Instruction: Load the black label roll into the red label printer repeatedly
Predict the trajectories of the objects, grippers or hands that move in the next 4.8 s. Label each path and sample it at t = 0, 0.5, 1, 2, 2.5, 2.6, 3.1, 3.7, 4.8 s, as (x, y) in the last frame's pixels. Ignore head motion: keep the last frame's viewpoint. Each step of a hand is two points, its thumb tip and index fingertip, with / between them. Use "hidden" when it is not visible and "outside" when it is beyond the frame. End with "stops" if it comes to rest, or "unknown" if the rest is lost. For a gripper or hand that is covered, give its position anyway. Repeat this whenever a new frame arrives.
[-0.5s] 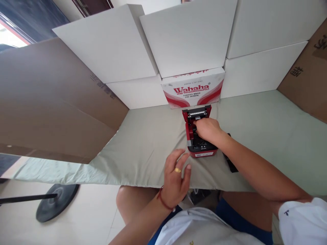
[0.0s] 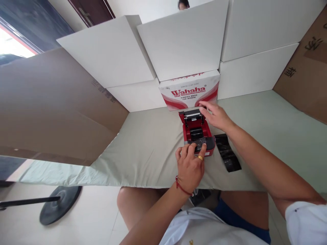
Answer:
black label roll: (197, 134) hidden hidden hidden hidden hidden (191, 139) (191, 138) hidden
left hand: (199, 155)/(206, 144) (199, 157)/(208, 145) (201, 158)/(207, 147) (186, 141)/(180, 128) (187, 143)/(180, 121) (187, 143)/(181, 122) (186, 143)/(185, 124) stops
right hand: (200, 107)/(198, 103) (211, 137)/(202, 135) (210, 142)/(202, 135) (210, 154)/(201, 147) (207, 156)/(201, 153) (207, 156)/(199, 152) (199, 132)/(198, 135) (197, 133)/(196, 130) unknown

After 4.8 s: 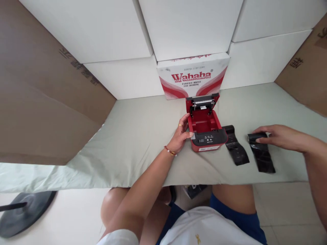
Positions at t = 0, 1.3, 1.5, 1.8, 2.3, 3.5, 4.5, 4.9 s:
black label roll: (232, 139) (262, 145) (232, 131) (204, 124) (205, 127) (203, 123) stops
left hand: (193, 134)/(190, 114) (193, 134)/(190, 115) (193, 134)/(189, 113) (193, 134)/(191, 116) (198, 139)/(198, 125) (204, 145)/(208, 141) (193, 135)/(192, 122) (192, 134)/(186, 113)

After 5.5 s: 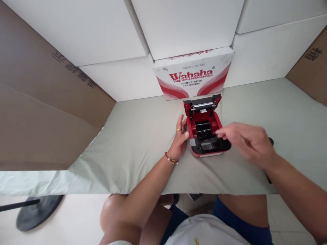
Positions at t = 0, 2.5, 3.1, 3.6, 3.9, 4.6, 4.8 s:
black label roll: (271, 142) hidden (203, 128) stops
left hand: (189, 134)/(183, 114) (192, 130)/(188, 119) (197, 149)/(195, 133) (206, 158)/(212, 150) (209, 158)/(222, 149) (210, 154)/(219, 148) (211, 156)/(219, 146)

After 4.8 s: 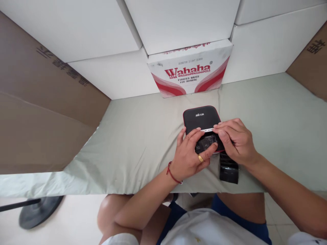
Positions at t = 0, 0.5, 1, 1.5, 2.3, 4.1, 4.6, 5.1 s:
black label roll: (229, 167) (229, 167) (229, 167) (229, 167) (229, 167) (231, 147) (213, 133) (201, 126)
left hand: (208, 155)/(216, 146) (198, 153)/(201, 139) (189, 141)/(179, 112) (190, 132)/(181, 110) (191, 141)/(182, 113) (187, 127)/(185, 118) stops
right hand: (219, 132)/(212, 134) (221, 149)/(210, 145) (218, 148)/(211, 147) (216, 150)/(209, 147) (219, 156)/(212, 154) (227, 141)/(224, 137) (212, 131)/(202, 123) (202, 124)/(197, 121)

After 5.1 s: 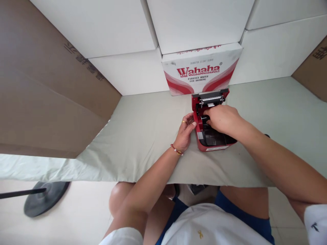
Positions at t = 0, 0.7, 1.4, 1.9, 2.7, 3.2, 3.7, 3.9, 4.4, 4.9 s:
red label printer with black lid: (214, 122) (211, 119) (215, 123) (217, 123) (221, 123) (216, 119) (213, 120) stops
black label roll: (208, 122) (210, 124) (210, 124) (210, 124) (210, 124) (210, 124) (209, 124) (208, 124) (213, 122) (243, 144)
left hand: (196, 123)/(194, 114) (211, 152)/(220, 145) (209, 150)/(221, 146) (207, 147)/(209, 129) (201, 134)/(188, 106) (201, 132)/(192, 108) (199, 125)/(195, 110) stops
right hand: (210, 120)/(204, 118) (226, 144)/(217, 145) (230, 102)/(224, 87) (236, 126)/(224, 125) (229, 146)/(220, 142) (232, 146)/(224, 146) (209, 117)/(207, 120) (209, 118)/(207, 120) (213, 119)/(211, 120) (246, 133)/(243, 130)

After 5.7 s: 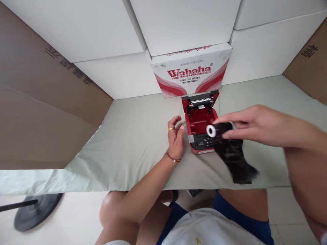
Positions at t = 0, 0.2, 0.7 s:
black label roll: (223, 135) (206, 124) (202, 124)
left hand: (184, 126)/(180, 116) (181, 136)/(183, 126) (204, 150)/(206, 133)
right hand: (227, 137)/(217, 129) (207, 123)/(200, 117) (204, 120)/(199, 116)

